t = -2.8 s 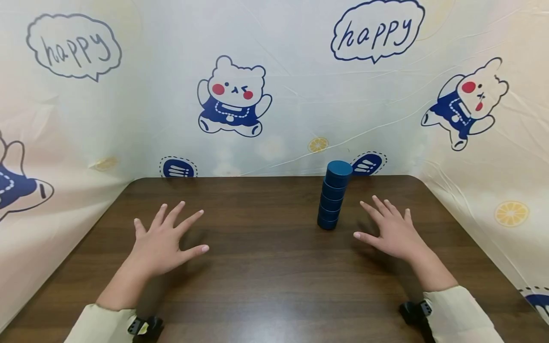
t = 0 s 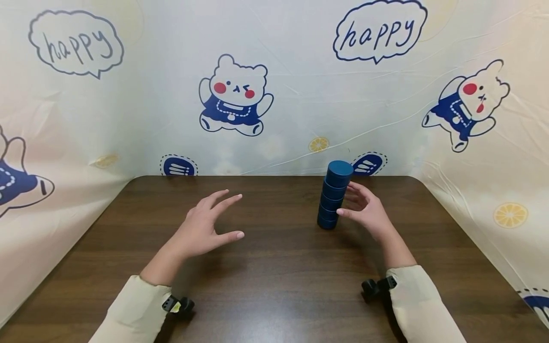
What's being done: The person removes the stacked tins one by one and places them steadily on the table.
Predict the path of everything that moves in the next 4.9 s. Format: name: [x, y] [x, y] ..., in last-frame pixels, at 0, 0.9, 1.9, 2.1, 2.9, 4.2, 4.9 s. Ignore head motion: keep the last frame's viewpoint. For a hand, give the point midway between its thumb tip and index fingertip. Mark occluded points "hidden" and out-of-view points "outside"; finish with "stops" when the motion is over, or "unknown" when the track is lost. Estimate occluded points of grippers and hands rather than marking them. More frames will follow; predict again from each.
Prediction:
left hand: [234, 215] [245, 215] [263, 213] unknown

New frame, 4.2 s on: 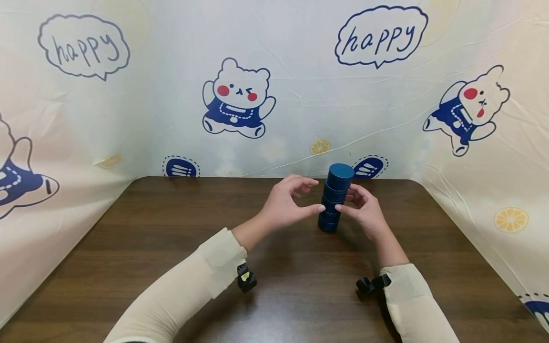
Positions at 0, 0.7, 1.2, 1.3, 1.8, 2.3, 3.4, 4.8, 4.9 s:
round blue tin: [340, 176] [340, 176] [340, 176] [340, 176] [340, 176] [340, 176] [338, 177] [317, 175] [317, 175]
left hand: [313, 195] [322, 190] [326, 182] [326, 181] [327, 175] [331, 174] [331, 174] [310, 172] [310, 173]

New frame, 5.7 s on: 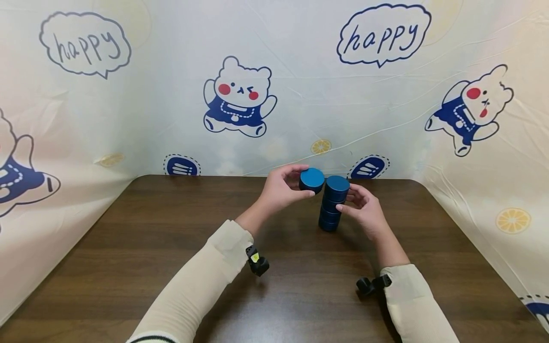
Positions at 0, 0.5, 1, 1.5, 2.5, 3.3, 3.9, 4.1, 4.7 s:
round blue tin: [311, 181] [307, 187] [306, 195] [299, 197] [291, 203] [287, 210] stops
left hand: [304, 179] [300, 185] [297, 193] [291, 195] [282, 202] [280, 209] stops

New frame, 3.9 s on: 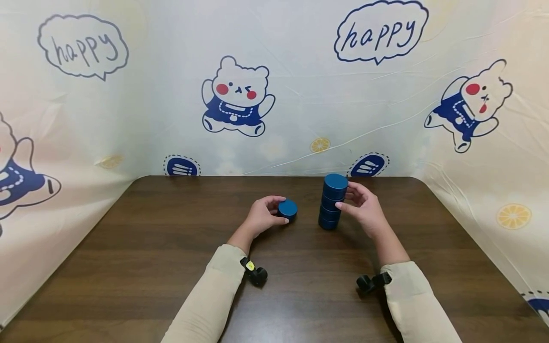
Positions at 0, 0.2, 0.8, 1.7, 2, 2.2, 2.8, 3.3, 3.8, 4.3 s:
left hand: [279, 211] [279, 211] [280, 208] [282, 199] [284, 198] [288, 197] [298, 196] [303, 197] [309, 194] [315, 191]

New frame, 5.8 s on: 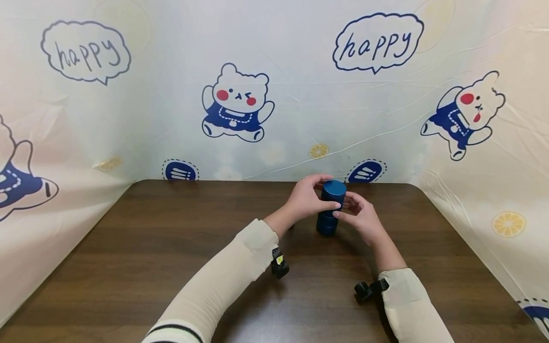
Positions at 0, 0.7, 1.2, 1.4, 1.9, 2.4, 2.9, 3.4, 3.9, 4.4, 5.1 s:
round blue tin: [334, 193] [332, 194] [326, 194] [324, 195] [318, 195] [308, 198] [296, 200] [287, 199] [282, 201] [278, 202] [268, 203]
left hand: [329, 190] [328, 192] [324, 192] [321, 193] [314, 193] [304, 197] [292, 199] [282, 199] [277, 201] [273, 202] [262, 202]

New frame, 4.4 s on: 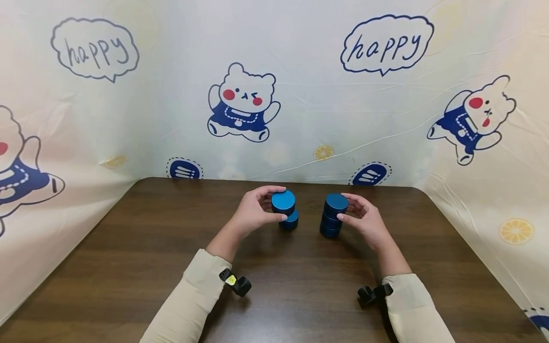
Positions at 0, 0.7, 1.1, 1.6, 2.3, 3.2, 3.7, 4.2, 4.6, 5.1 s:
round blue tin: [283, 203] [273, 204] [264, 205] [259, 209] [259, 216] stops
left hand: [277, 203] [267, 203] [259, 205] [253, 209] [253, 216] [254, 217] [254, 211] [256, 206] [258, 205] [259, 203]

